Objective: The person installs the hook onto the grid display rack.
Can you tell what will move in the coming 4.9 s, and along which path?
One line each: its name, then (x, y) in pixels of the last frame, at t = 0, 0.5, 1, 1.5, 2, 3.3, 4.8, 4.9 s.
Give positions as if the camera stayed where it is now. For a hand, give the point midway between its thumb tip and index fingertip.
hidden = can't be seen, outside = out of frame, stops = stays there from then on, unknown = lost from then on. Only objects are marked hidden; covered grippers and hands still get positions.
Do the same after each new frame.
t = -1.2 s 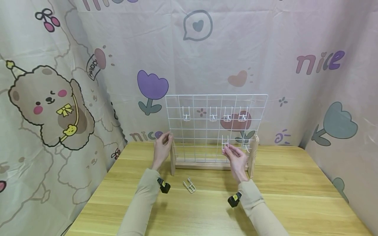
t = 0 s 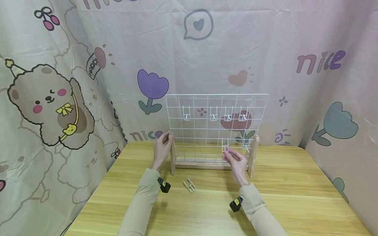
white wire hook: (190, 186) (190, 186) (190, 186) (197, 189) (206, 192) stops
right hand: (222, 152) (201, 176) (186, 184) (194, 186) (204, 192) (204, 194) stops

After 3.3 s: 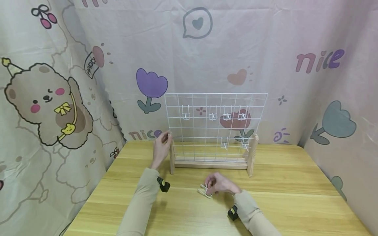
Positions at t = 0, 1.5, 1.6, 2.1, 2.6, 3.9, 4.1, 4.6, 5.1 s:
white wire hook: (206, 191) (205, 192) (206, 192) (202, 185) (200, 174) (200, 150) (200, 147) (201, 143) (201, 142)
right hand: (203, 193) (203, 196) (203, 195) (200, 189) (198, 178) (197, 153) (197, 151) (198, 147) (197, 145)

